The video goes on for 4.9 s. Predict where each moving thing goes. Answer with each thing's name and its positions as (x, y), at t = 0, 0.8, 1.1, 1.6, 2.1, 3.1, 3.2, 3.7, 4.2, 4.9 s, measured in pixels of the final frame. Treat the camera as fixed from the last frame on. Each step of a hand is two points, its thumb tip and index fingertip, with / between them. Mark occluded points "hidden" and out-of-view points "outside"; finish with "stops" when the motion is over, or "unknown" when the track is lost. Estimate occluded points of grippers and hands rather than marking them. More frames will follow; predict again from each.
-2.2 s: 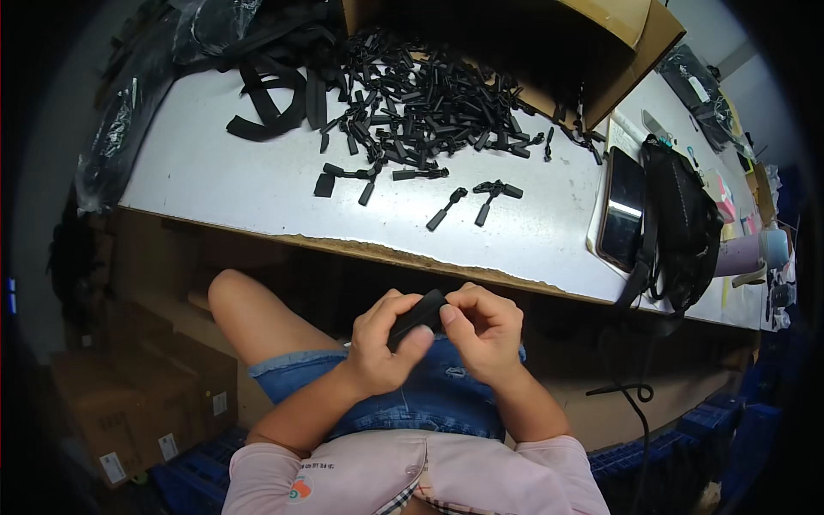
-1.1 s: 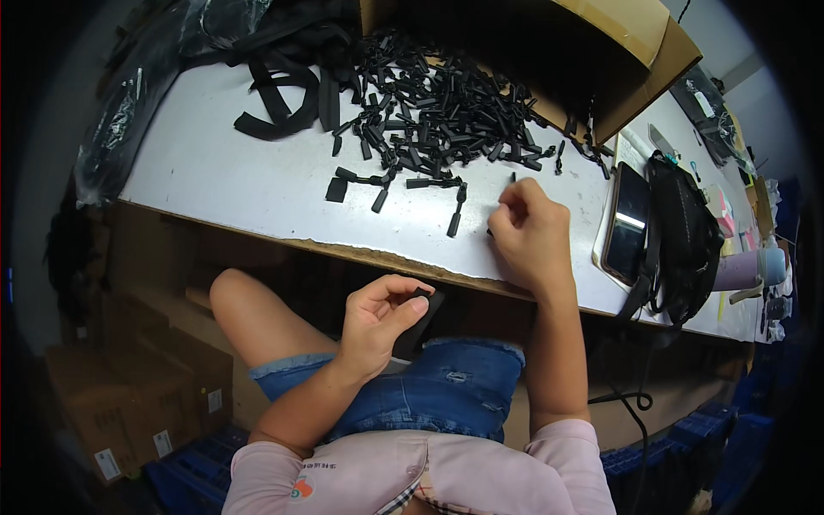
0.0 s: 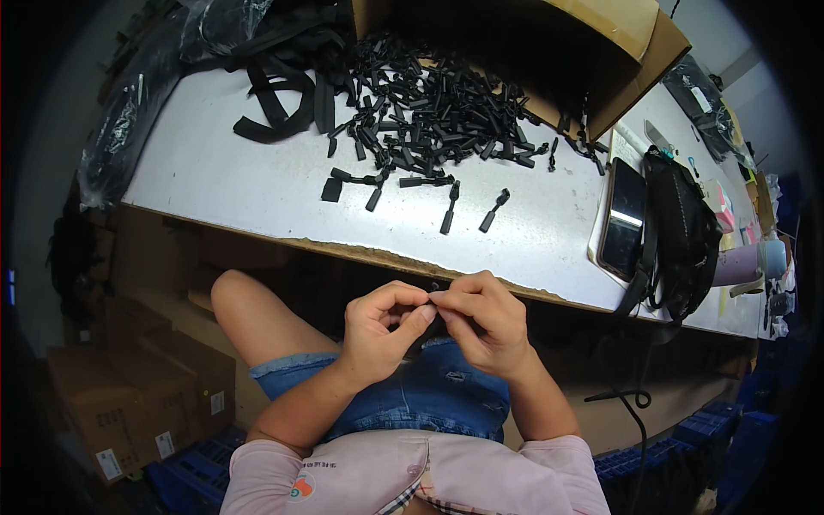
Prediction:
black zipper tape strip: (430, 309) (435, 316) (433, 307) (434, 316) (430, 327) (428, 324) (429, 324) (424, 345) hidden hidden
black zipper slider with pull tab: (435, 291) (438, 311) (435, 305) (436, 313) (430, 321) (439, 312) (440, 310) hidden hidden hidden
left hand: (429, 310)/(430, 301) (428, 319)/(436, 301) (426, 311)/(434, 294) (425, 322)/(430, 303) (422, 325)/(418, 316) (427, 331)/(432, 321) (429, 331)/(432, 319) (420, 345)/(413, 335) (298, 155)/(283, 132) (323, 142)/(296, 121)
right hand: (445, 309)/(442, 293) (443, 319)/(447, 318) (438, 312)/(445, 307) (438, 321)/(437, 318) (438, 329)/(445, 321) (439, 325)/(443, 315) (438, 325)/(443, 315) (430, 347)/(427, 334) (362, 269)/(375, 245) (336, 48)/(338, 42)

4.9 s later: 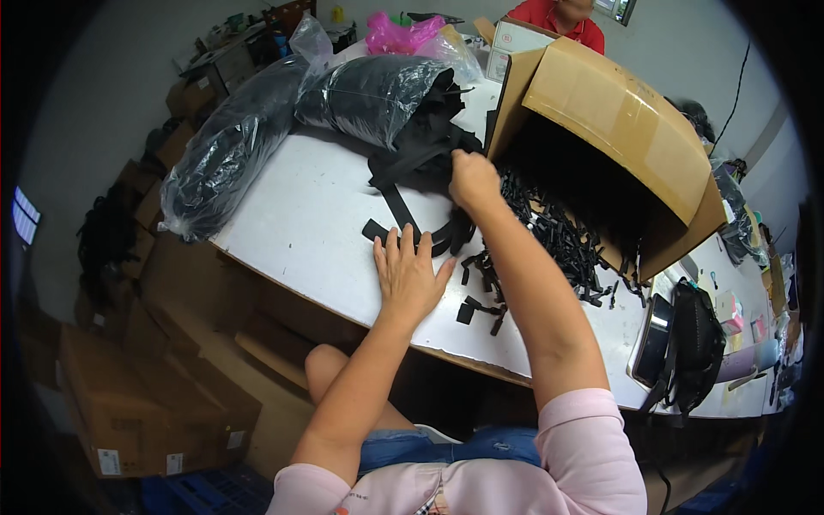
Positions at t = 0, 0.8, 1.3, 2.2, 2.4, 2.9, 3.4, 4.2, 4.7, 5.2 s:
bundle of black zipper tapes: (427, 152) (518, 208) (507, 201) (330, 339) (337, 348) (404, 337) (471, 371) (503, 406) (505, 415) (471, 395)
few loose black zipper tapes: (404, 221) (404, 221) (404, 221) (393, 213) (397, 208) (424, 278) hidden hidden hidden hidden
left hand: (448, 261)/(425, 234) (511, 178)/(517, 174) (502, 171)/(511, 169) (335, 315)/(338, 309) (344, 320)/(346, 316) (420, 318)/(428, 308) (493, 379)/(495, 377) (507, 436)/(517, 416) (509, 439)/(510, 435) (488, 406)/(486, 411)
right hand: (459, 168)/(460, 162) (547, 263)/(573, 210) (673, 272)/(672, 242) (399, 265)/(415, 224) (404, 248)/(406, 236) (446, 342)/(437, 328) (513, 391)/(515, 370) (512, 413)/(512, 388) (556, 393)/(542, 380) (640, 400)/(640, 388)

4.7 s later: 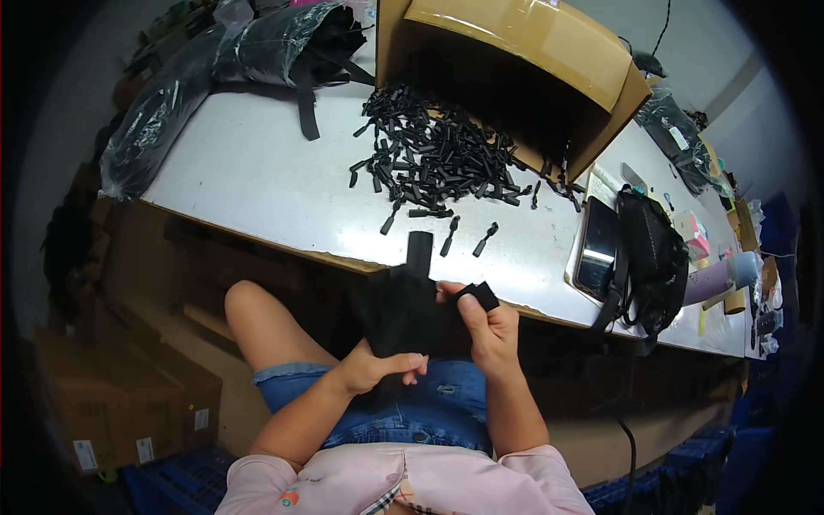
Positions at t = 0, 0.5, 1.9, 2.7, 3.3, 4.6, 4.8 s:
bundle of black zipper tapes: (402, 322) (363, 302) (367, 308) (408, 327) (421, 338) (386, 299) (415, 330)
left hand: (422, 359)/(424, 356) (391, 319)/(391, 327) (388, 307)/(403, 297) (417, 361)/(437, 353) (436, 381)/(450, 363) (420, 333)/(428, 310) (427, 381)/(448, 359)
right hand: (466, 297)/(449, 284) (580, 303)/(578, 289) (421, 311)/(418, 278) (442, 286)/(460, 244) (430, 308)/(418, 289) (421, 300)/(437, 259) (450, 280)/(456, 238)

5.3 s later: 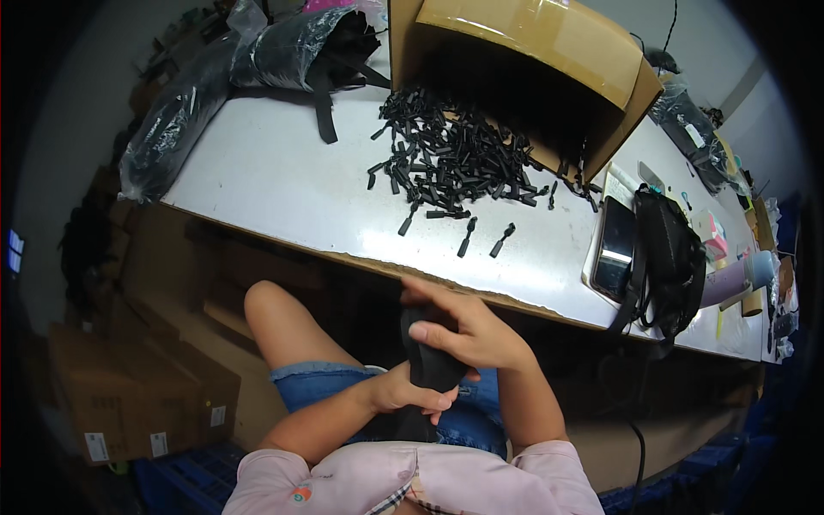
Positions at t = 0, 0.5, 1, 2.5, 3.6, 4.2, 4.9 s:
bundle of black zipper tapes: (431, 354) (418, 344) (406, 324) (423, 365) (414, 314) (402, 329) (389, 309)
left hand: (450, 405)/(474, 381) (441, 365)/(452, 353) (414, 326)/(393, 273) (426, 376)/(441, 343) (440, 332)/(447, 334) (437, 336)/(434, 327) (423, 317)/(420, 305)
right hand: (420, 332)/(410, 284) (453, 310)/(446, 274) (413, 376)/(406, 367) (452, 364)/(452, 352) (479, 276)/(488, 252) (451, 329)/(447, 330) (475, 240)/(476, 233)

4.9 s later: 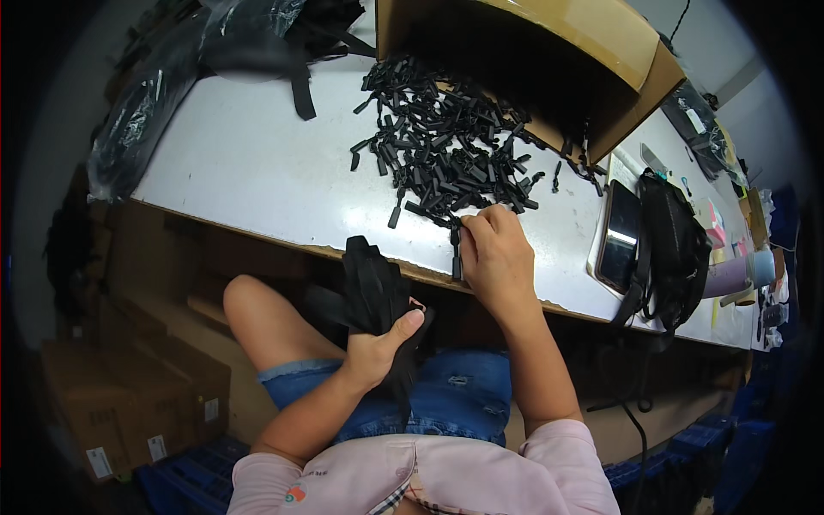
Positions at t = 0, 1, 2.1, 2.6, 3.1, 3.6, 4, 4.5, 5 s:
bundle of black zipper tapes: (379, 306) (396, 318) (386, 322) (383, 328) (374, 327) (387, 311) (373, 347) (364, 305) (374, 303)
black zipper slider with pull tab: hidden (443, 294) (434, 327) (428, 331) hidden hidden hidden hidden hidden
left hand: (417, 316)/(412, 301) (434, 329)/(434, 312) (429, 337)/(431, 315) (429, 341)/(428, 325) (406, 326)/(403, 317) (414, 348)/(415, 316) (417, 339)/(416, 331) (398, 319)/(397, 306) (409, 317)/(405, 303)
right hand: (473, 227)/(474, 220) (452, 324)/(447, 311) (441, 332)/(444, 331) (437, 337)/(435, 336) (417, 366)/(421, 353) (420, 341)/(421, 331) (426, 332)/(424, 333) (478, 258)/(474, 243) (468, 258)/(474, 260)

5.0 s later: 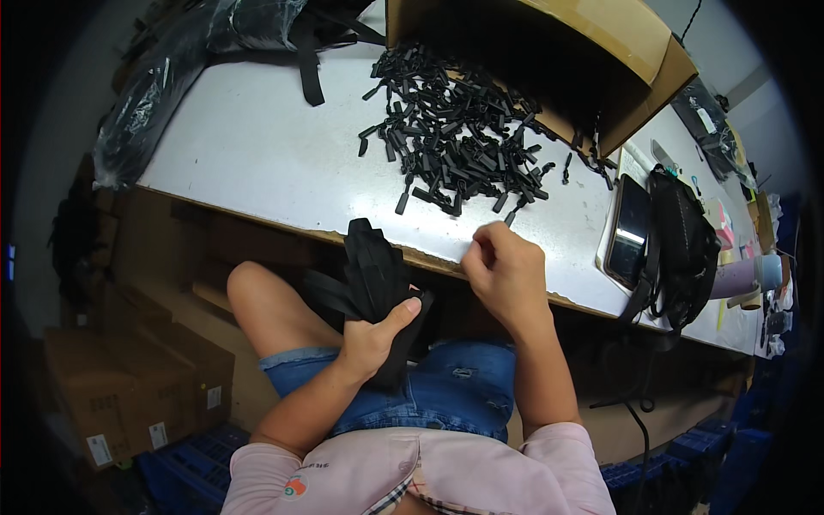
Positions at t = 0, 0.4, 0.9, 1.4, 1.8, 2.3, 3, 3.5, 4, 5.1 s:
bundle of black zipper tapes: (380, 290) (397, 291) (387, 292) (384, 293) (384, 300) (386, 293) (372, 286) (378, 326) (366, 274) (402, 279)
black zipper slider with pull tab: (476, 245) (438, 300) (430, 295) (433, 309) (433, 308) hidden hidden hidden hidden hidden
black zipper slider with pull tab: hidden hidden hidden hidden hidden hidden hidden hidden (443, 219) (438, 274)
left hand: (415, 305)/(411, 290) (431, 315)/(426, 291) (425, 309)/(420, 286) (425, 317)/(424, 295) (422, 315)/(425, 294) (419, 312)/(420, 300) (415, 314)/(415, 289) (418, 303)/(417, 299) (405, 282)/(402, 269) (429, 301)/(430, 288)
right hand: (477, 246)/(482, 249) (453, 308)/(447, 299) (443, 307)/(444, 296) (441, 313)/(442, 315) (432, 317)/(434, 317) (429, 321)/(436, 311) (432, 309)/(428, 309) (433, 295)/(427, 293) (470, 234)/(466, 217) (447, 297)/(443, 287)

